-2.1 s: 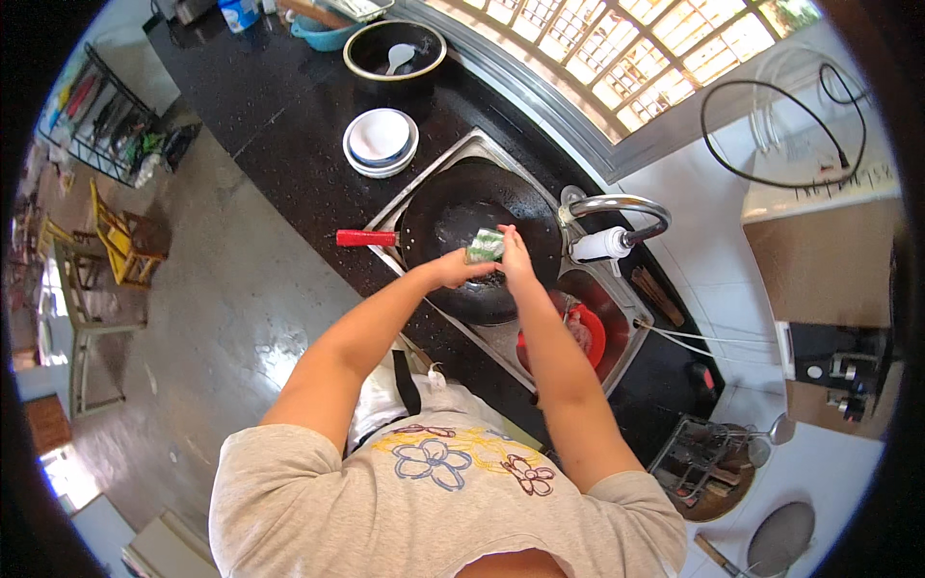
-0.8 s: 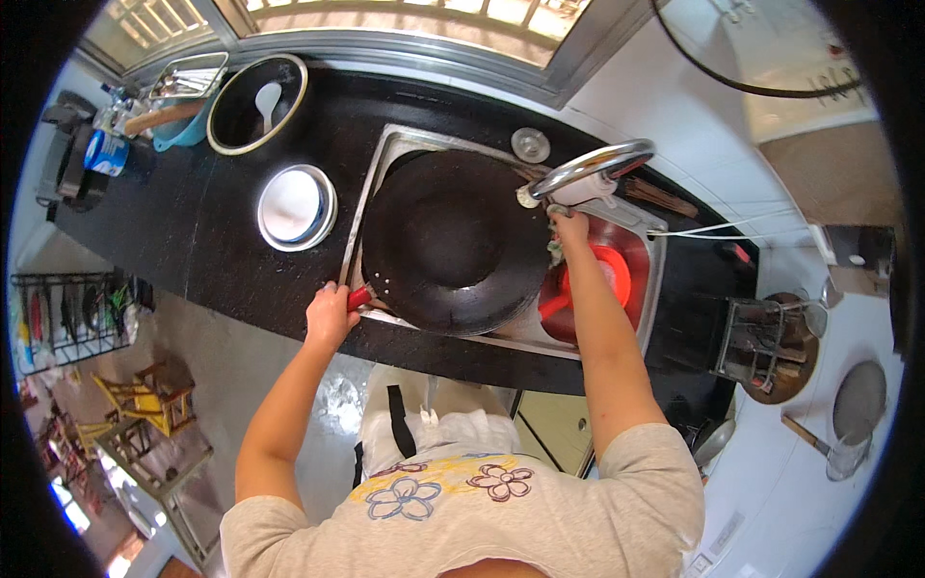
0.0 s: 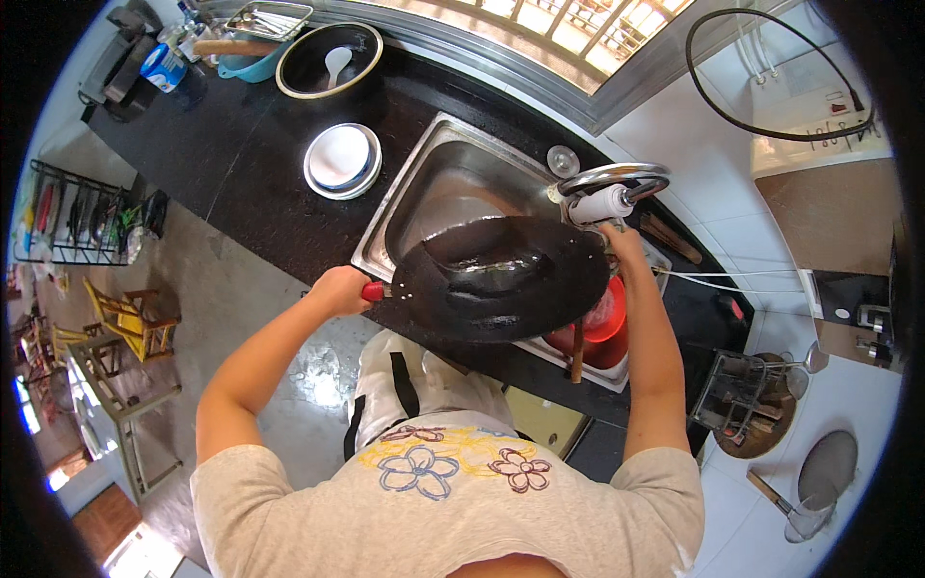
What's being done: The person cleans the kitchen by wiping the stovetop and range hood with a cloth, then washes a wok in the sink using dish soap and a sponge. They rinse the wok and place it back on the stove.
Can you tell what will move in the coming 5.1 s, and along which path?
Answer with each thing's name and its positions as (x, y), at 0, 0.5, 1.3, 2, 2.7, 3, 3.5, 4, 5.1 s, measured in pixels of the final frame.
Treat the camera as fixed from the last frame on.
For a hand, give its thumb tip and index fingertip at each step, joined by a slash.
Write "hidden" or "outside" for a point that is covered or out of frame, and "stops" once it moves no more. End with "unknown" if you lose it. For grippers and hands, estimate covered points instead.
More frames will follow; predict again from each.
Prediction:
black wok with red handle: (500, 279) (509, 288) (477, 270) (470, 247) (429, 326) (426, 410) outside outside outside
green and white striped cloth: (613, 249) (625, 274) (588, 238) (464, 269) (462, 277) (465, 408) (444, 556) outside outside
left hand: (367, 303)/(360, 296) (366, 311)/(360, 307) (374, 389)/(366, 372) (412, 399)/(400, 387) (352, 438)/(345, 423) (309, 446)/(308, 430) (325, 537)/(337, 535) outside outside
right hand: (601, 226)/(603, 232) (617, 225)/(623, 236) (596, 209)/(601, 220) (455, 288)/(456, 269) (459, 296)/(447, 272) (461, 413)/(456, 400) (432, 556)/(439, 557) outside outside

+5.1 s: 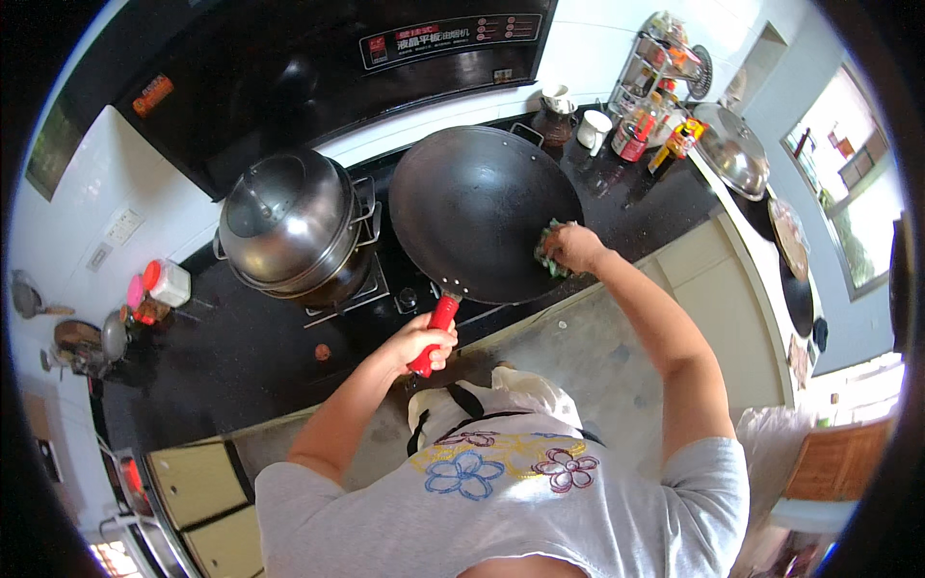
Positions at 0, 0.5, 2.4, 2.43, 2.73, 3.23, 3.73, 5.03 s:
black wok with red handle: (486, 214) (488, 184) (444, 210) (444, 210) (444, 210) hidden hidden hidden
green and white striped cloth: (551, 247) (545, 211) (353, 370) (343, 373) (297, 375) (203, 377) (156, 425) (178, 541)
left hand: (454, 341)/(447, 332) (469, 303)/(463, 297) (348, 384)/(343, 370) (338, 388)/(333, 374) (289, 392)/(282, 378) (208, 397)/(196, 387) (166, 439)/(158, 433) (189, 552)/(181, 548)
right hand: (555, 257)/(545, 253) (547, 211)/(546, 209) (376, 397)/(364, 372) (365, 400)/(354, 375) (317, 401)/(306, 381) (215, 388)/(206, 378) (165, 430)/(158, 425) (185, 543)/(178, 540)

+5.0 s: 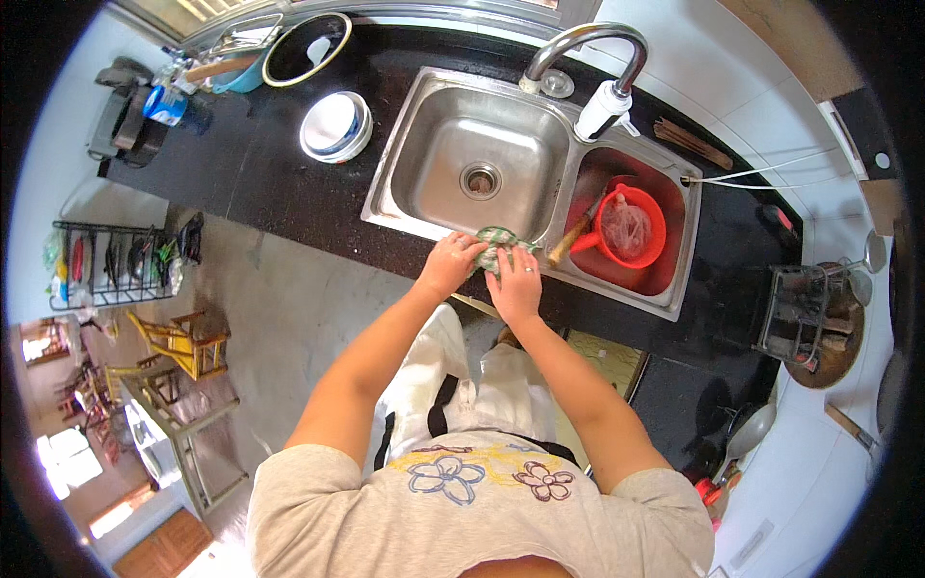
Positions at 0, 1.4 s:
green and white striped cloth: (500, 249) (588, 68)
left hand: (470, 261)/(484, 244) (541, 32)/(527, 22)
right hand: (490, 274)/(501, 251) (625, 97)/(618, 96)

